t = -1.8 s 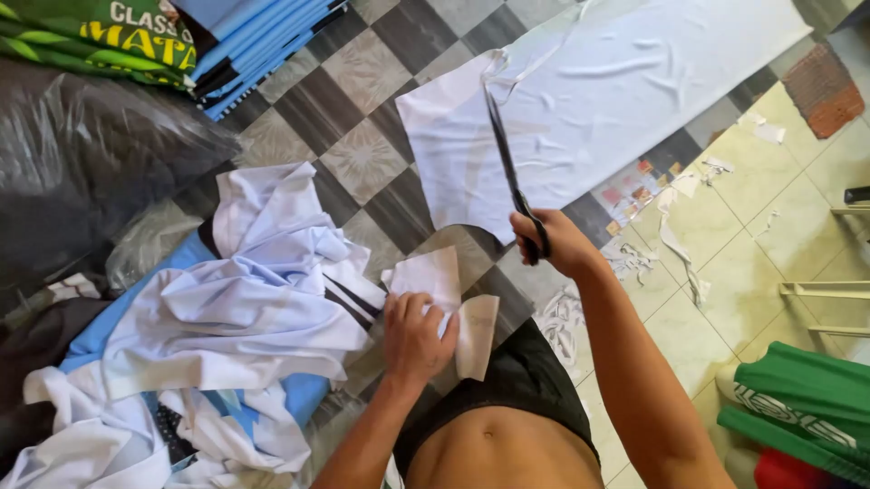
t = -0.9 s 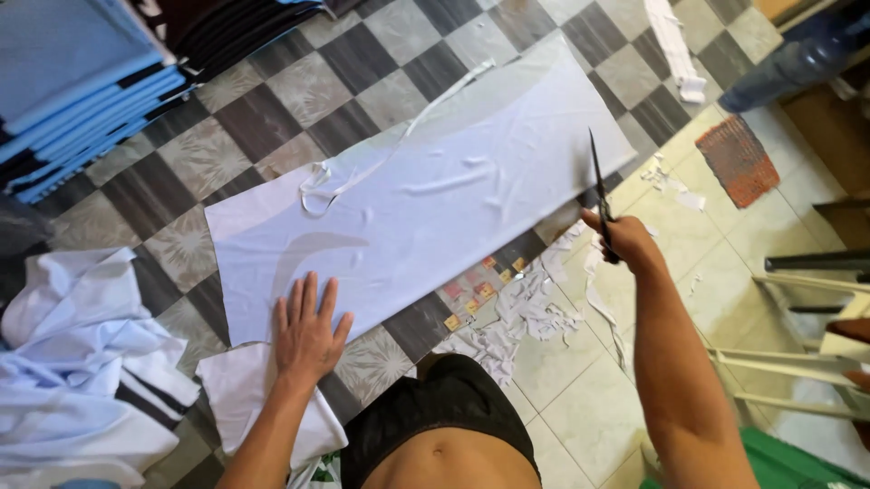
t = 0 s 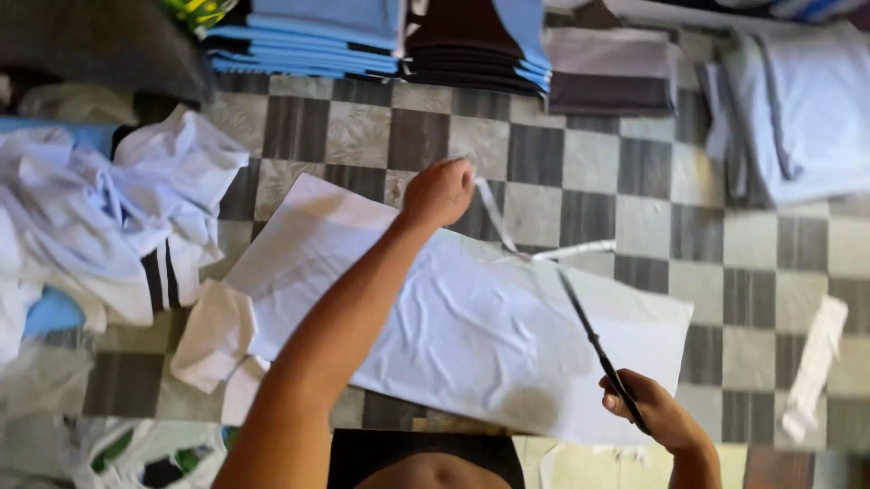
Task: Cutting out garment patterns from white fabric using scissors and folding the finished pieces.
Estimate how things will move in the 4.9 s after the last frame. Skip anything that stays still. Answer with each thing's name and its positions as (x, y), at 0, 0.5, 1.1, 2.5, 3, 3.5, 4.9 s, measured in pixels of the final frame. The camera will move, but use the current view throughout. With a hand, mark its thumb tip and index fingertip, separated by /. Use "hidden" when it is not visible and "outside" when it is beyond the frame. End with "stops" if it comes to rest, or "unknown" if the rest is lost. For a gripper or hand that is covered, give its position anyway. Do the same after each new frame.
black-handled tailor scissors: (595, 344) (525, 230) (492, 202) (459, 207) (456, 209) (460, 219) (436, 230)
thin white fabric trimming: (523, 254) (543, 248) stops
left hand: (467, 179)/(463, 187) (343, 295)/(302, 278) (329, 331)/(284, 323) (331, 333)/(288, 323) (330, 332)/(287, 323) (328, 329)/(286, 322) (323, 333)/(281, 327)
right hand: (604, 398)/(602, 395) (544, 258)/(550, 247) (519, 227)/(526, 205) (499, 242)/(507, 213) (494, 248)/(506, 214) (495, 251)/(514, 224) (459, 263)/(482, 241)

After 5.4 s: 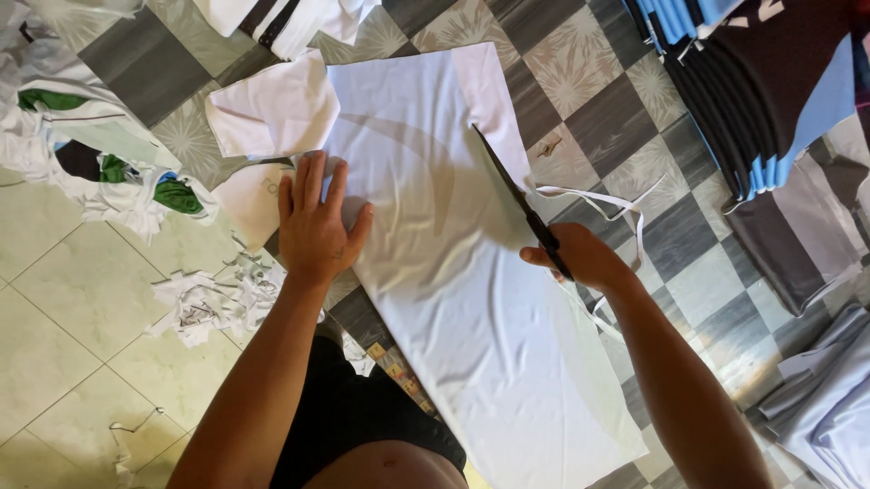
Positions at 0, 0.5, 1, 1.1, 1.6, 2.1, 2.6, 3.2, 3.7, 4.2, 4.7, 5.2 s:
black-handled tailor scissors: (529, 212) (510, 191) (500, 173) (499, 170) (490, 148) (488, 138) (483, 130) (515, 165) (696, 327) (657, 378) (617, 429) outside
white fabric offcut: (273, 109) (273, 109) (273, 109) (273, 109) (273, 109) (273, 109) (273, 109) (273, 109) (273, 109) (190, 239) hidden hidden
white armhole offcut with tail: (493, 105) (493, 105) (493, 105) (493, 105) (493, 105) (493, 105) (493, 105) (499, 106) (682, 228) (653, 409) outside outside
thin white fabric trimming: (602, 323) (602, 323) (602, 323) (602, 323) (602, 323) (602, 323) (602, 323) (602, 323) (602, 323) (602, 323) (646, 355) outside
left hand: (369, 204)/(343, 164) (368, 205)/(342, 162) (368, 206)/(343, 162) (368, 205)/(343, 162) (368, 205)/(343, 162) (369, 205)/(343, 162) (370, 205)/(344, 164) (354, 205)/(325, 166) (286, 224)/(259, 192) (202, 236)/(171, 223) (364, 175)/(372, 128) (352, 175)/(359, 122)
right hand: (515, 253)/(547, 265) (497, 237)/(532, 258) (484, 222)/(518, 240) (484, 222)/(517, 241) (473, 195)/(507, 215) (468, 185)/(503, 204) (464, 169)/(498, 195) (494, 195)/(532, 223) (654, 339)/(666, 384) unknown

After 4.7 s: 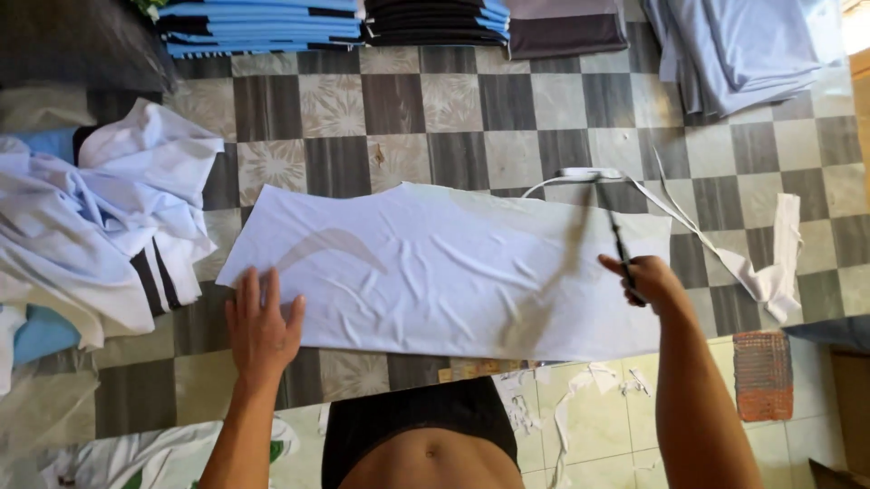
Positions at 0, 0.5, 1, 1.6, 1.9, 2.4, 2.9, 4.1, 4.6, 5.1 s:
black-handled tailor scissors: (616, 234) (724, 402) (695, 385) (723, 230) (745, 191) stops
white garment panel: (449, 274) (449, 274) (449, 274) (449, 274) (437, 285) (479, 280) (462, 272) (453, 269) (456, 267) (505, 259)
thin white fabric trimming: (582, 175) (746, 308) stops
left hand: (301, 296)/(272, 270) (295, 304)/(263, 276) (366, 329)/(347, 292) (606, 372)/(610, 361) (642, 351)/(641, 352) (684, 343)/(705, 338) (587, 328)/(589, 318) (538, 334)/(523, 334) (572, 343)/(571, 344) (562, 337)/(554, 353)
right hand: (603, 261)/(624, 281) (695, 401)/(696, 407) (653, 400)/(665, 427) (693, 266)/(717, 265) (684, 217)/(685, 207) (666, 210)/(665, 212) (631, 180)/(625, 168) (557, 175)/(561, 174) (578, 198)/(577, 203) (617, 174)/(616, 156)

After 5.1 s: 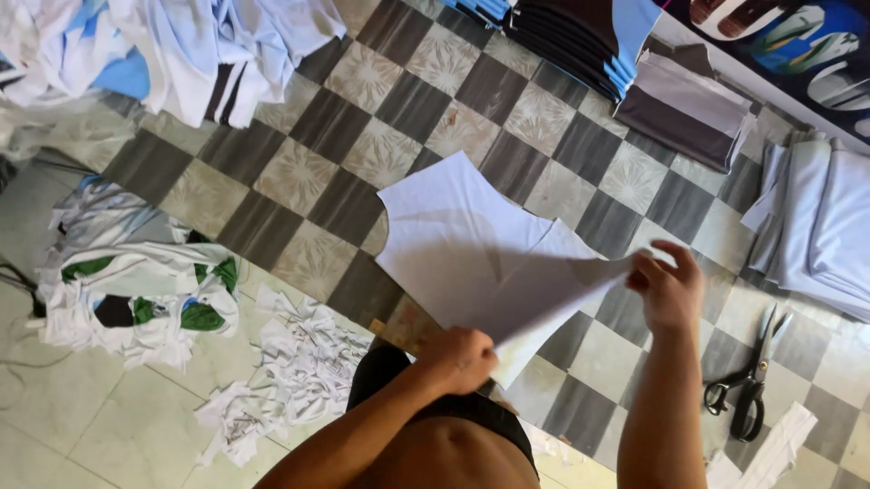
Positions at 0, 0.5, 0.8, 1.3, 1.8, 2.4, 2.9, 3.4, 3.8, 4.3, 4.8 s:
white garment panel: (489, 265) (458, 249) (450, 220) (459, 220) (477, 242) (595, 319) outside outside (868, 217) stops
white armhole offcut with tail: (727, 473) (727, 473) (727, 473) (727, 473) (727, 473) (727, 473) (727, 473) (727, 473) (727, 473) outside hidden
thin white fabric trimming: hidden hidden hidden (686, 479) (686, 479) (686, 479) (686, 479) (686, 479) (686, 479) (648, 487) hidden
left hand: (489, 357)/(473, 367) (366, 252)/(364, 267) (373, 243)/(364, 246) (381, 242)/(370, 231) (417, 279)/(417, 273) (523, 352)/(522, 345) outside (836, 259)/(818, 254) (734, 315)/(730, 295) (494, 367)/(485, 340) (285, 394)/(273, 382)
right hand: (635, 256)/(645, 242) (498, 167)/(511, 156) (479, 150)/(503, 141) (457, 301)/(469, 319) (516, 319)/(515, 316) (654, 376)/(647, 364) outside outside (834, 362)/(841, 360) outside (668, 384)/(695, 379)

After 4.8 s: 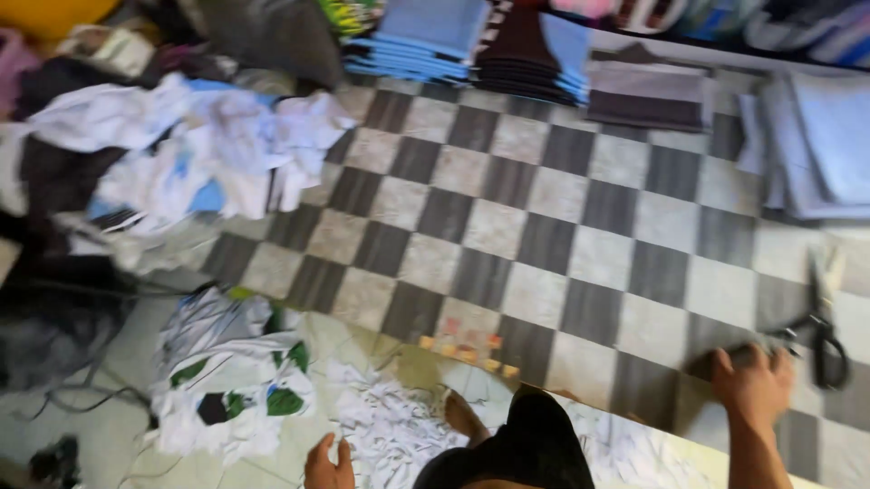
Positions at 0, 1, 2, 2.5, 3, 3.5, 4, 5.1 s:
blue printed jersey panel: (231, 149) (239, 145) (525, 258) (495, 164) (514, 158) (513, 198) (464, 288) (503, 265)
left hand: (345, 435)/(335, 428) (258, 190)/(259, 196) (311, 251)/(337, 235) (286, 14)/outside (249, 104)/(248, 90) (303, 201)/(307, 195) (265, 101)/(272, 91) (374, 100)/(376, 100)
right hand: (715, 352)/(745, 342) (533, 288)/(553, 285) (789, 285)/(800, 281) outside outside (744, 350)/(735, 375) outside (774, 168)/(782, 175)

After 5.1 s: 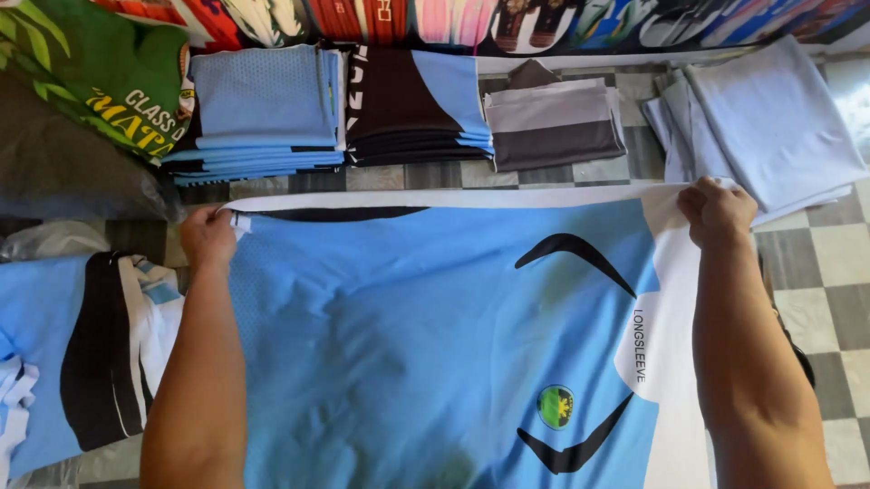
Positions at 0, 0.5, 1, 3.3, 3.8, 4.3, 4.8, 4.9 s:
blue printed jersey panel: (455, 340) (435, 348) (422, 331) (453, 294) (443, 330) (434, 400) (433, 412) (436, 411)
left hand: (225, 210)/(228, 206) (153, 441)/(135, 435) (154, 484)/(147, 484) outside/(17, 465) outside/(126, 480) unknown
right hand: (697, 177)/(706, 183) (753, 406)/(757, 410) (634, 485)/(625, 468) unknown

